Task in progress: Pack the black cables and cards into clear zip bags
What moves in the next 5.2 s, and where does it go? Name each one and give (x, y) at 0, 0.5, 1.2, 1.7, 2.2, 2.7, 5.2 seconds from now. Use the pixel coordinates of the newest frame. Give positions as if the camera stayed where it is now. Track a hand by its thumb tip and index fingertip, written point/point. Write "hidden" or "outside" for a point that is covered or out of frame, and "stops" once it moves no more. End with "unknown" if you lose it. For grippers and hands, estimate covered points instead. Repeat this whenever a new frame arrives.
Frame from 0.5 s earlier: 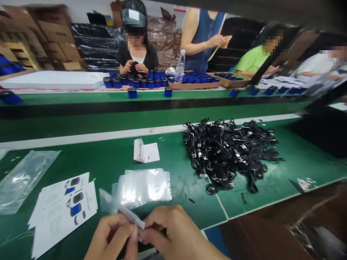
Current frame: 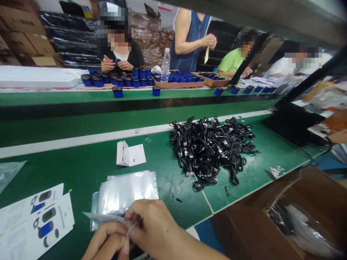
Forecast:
clear zip bag: (107, 219) (107, 211) (110, 211) (120, 220) (120, 255) (126, 248) outside
folded white instruction card: (112, 219) (103, 209) (106, 209) (113, 215) outside (125, 256) outside
coiled black cable: hidden (175, 192) (138, 225) (124, 219) (119, 257) (124, 253) outside
right hand: (132, 230)/(127, 224) (178, 194)/(172, 191) (143, 246)/(120, 239) (133, 228)/(136, 222) (135, 227)/(135, 229) (141, 220)/(142, 228) (131, 242)/(129, 254)

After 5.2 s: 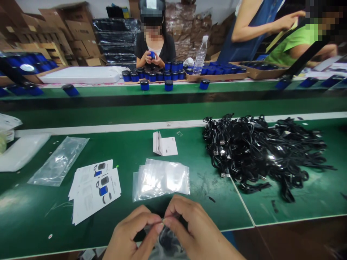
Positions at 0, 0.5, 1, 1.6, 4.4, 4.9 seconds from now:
right hand: (169, 221)/(168, 230) (174, 184)/(170, 168) (173, 194)/(168, 163) (182, 180)/(176, 179) (168, 226)/(164, 231) (156, 134)/(166, 129)

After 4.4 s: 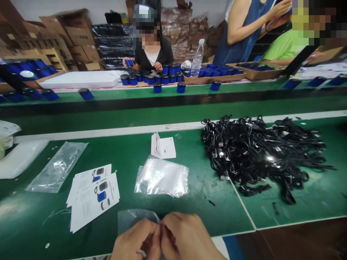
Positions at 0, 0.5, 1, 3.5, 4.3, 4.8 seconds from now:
clear zip bag: (138, 220) (137, 213) (136, 205) (148, 203) (154, 214) (158, 247)
folded white instruction card: hidden (159, 147) (164, 209) (146, 200) (149, 214) (153, 249)
coiled black cable: hidden hidden hidden (184, 219) (163, 217) (154, 243)
right hand: (167, 232)/(164, 237) (153, 138)/(164, 132) (173, 191)/(181, 205) (191, 214)/(178, 206) (165, 223)/(165, 219) (166, 244)/(168, 246)

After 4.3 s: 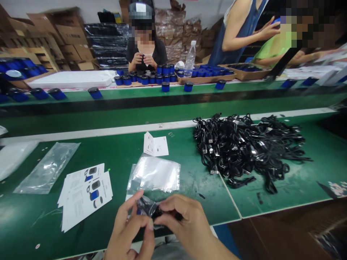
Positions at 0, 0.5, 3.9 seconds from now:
clear zip bag: (145, 208) (149, 239) hidden
folded white instruction card: (141, 209) (144, 241) hidden
coiled black cable: (154, 211) (145, 236) hidden
left hand: (146, 220)/(152, 227) (154, 238)/(154, 210) unknown
right hand: (156, 216)/(156, 212) (157, 236)/(159, 238) (165, 184)/(159, 189)

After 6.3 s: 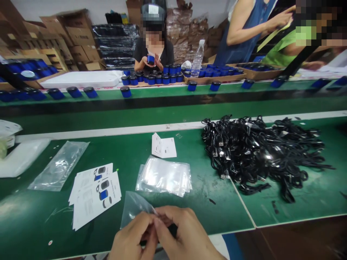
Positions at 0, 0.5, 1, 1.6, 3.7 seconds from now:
clear zip bag: (137, 209) (142, 212) (140, 217) (132, 200) (148, 205)
folded white instruction card: hidden hidden (160, 146) (148, 234) (145, 201)
right hand: (159, 220)/(148, 226) (165, 195)/(162, 205) (152, 135)/(159, 140) (156, 223)/(154, 235) (222, 223)/(213, 206)

